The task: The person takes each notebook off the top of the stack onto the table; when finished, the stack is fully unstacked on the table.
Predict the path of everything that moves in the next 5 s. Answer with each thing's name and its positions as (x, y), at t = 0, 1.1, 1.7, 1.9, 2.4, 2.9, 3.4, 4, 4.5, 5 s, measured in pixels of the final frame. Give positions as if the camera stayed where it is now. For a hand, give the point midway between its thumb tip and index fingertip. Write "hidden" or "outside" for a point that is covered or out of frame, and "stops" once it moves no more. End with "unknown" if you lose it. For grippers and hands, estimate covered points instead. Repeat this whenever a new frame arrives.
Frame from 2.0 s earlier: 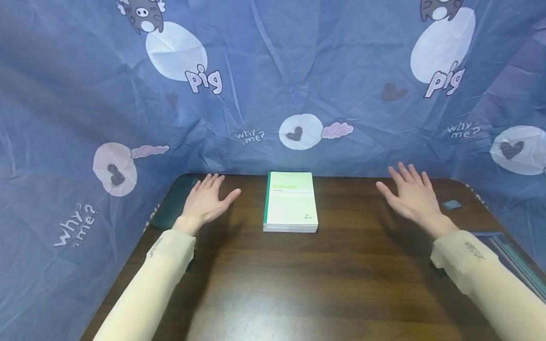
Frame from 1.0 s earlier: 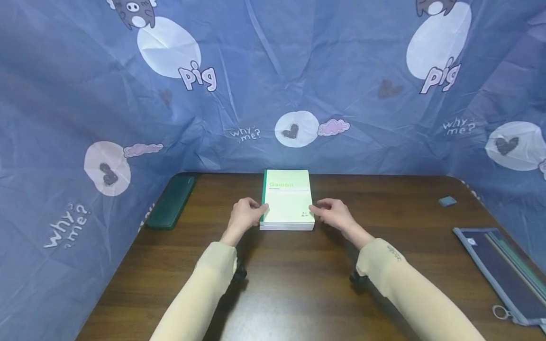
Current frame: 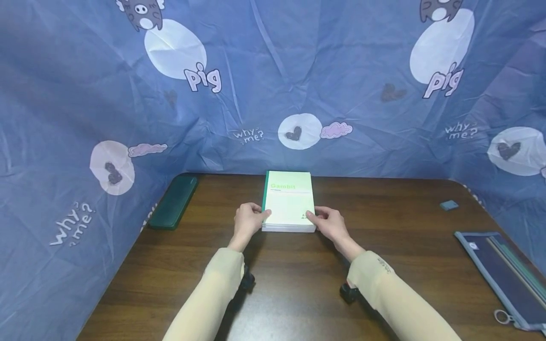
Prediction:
green Gambit notebook: (288, 198) (239, 195) (232, 202) stops
left hand: (263, 209) (215, 207) (209, 212) (209, 211) (210, 213) (214, 220) (214, 214) (250, 203) (261, 209) (261, 211)

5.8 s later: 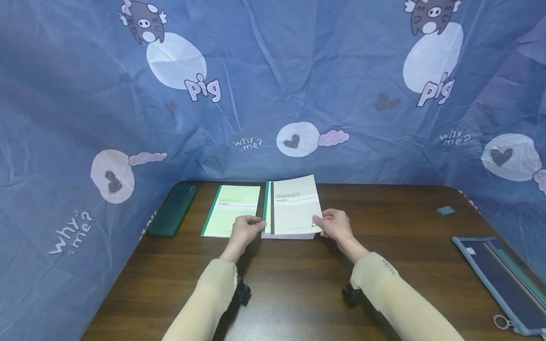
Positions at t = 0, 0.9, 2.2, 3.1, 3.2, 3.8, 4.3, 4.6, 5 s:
beige Gambit notebook: (295, 206) (339, 207) (339, 214) stops
green Gambit notebook: (269, 208) (269, 208) (269, 208) (269, 208) (269, 208) (269, 208) (285, 209) stops
right hand: (312, 215) (353, 216) (358, 226) (349, 212) (341, 209) (309, 215) (304, 218) stops

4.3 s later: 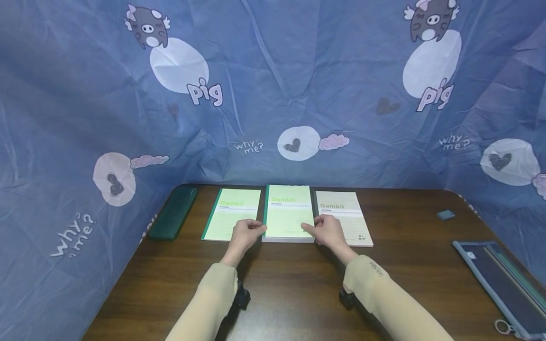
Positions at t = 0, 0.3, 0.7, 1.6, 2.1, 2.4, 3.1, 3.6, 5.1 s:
green Gambit notebook: (288, 211) (288, 211) (288, 211) (308, 210) (342, 204) (359, 204) (396, 216) stops
right hand: (304, 221) (304, 221) (304, 222) (325, 217) (358, 211) (375, 211) (414, 222) (415, 226) (404, 224)

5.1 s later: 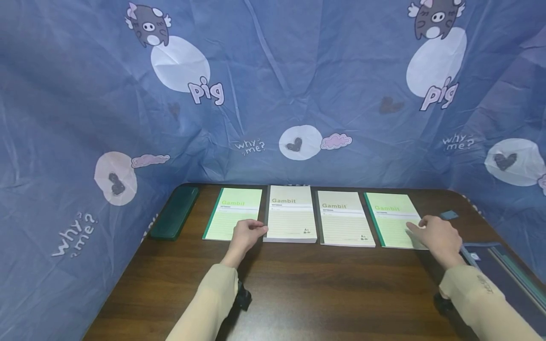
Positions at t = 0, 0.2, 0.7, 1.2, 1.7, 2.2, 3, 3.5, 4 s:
beige Gambit notebook: (290, 212) (290, 212) (290, 212) (290, 212) (288, 213) (289, 214) (300, 219) (329, 231) (364, 243)
right hand: (406, 225) (389, 219) (346, 215) (315, 218) (302, 224) (304, 226) (318, 222) (349, 231) (385, 246)

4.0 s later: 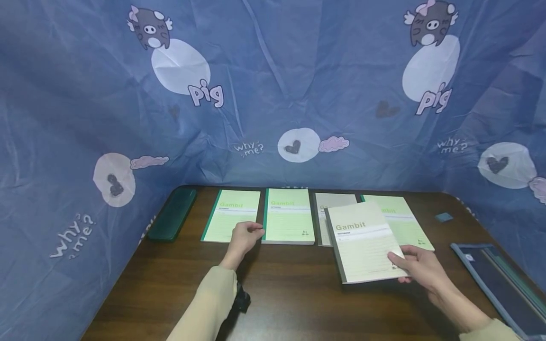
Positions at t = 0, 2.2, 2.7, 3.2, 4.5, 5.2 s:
beige Gambit notebook: (363, 242) hidden (437, 294) stops

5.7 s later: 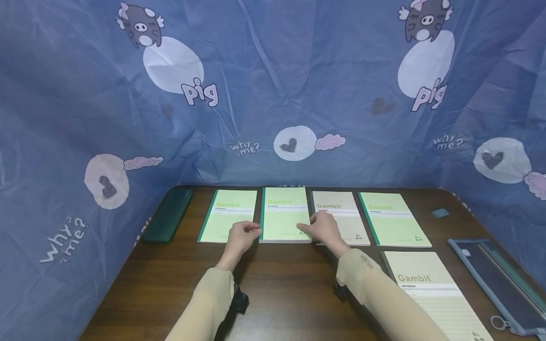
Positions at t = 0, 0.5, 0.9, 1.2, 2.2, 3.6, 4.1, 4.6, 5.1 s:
green Gambit notebook: (285, 213) (286, 213) (291, 216) (296, 218) (342, 246) (359, 295) stops
right hand: (299, 226) (300, 226) (306, 222) (309, 223) (355, 252) (377, 301) (378, 301) stops

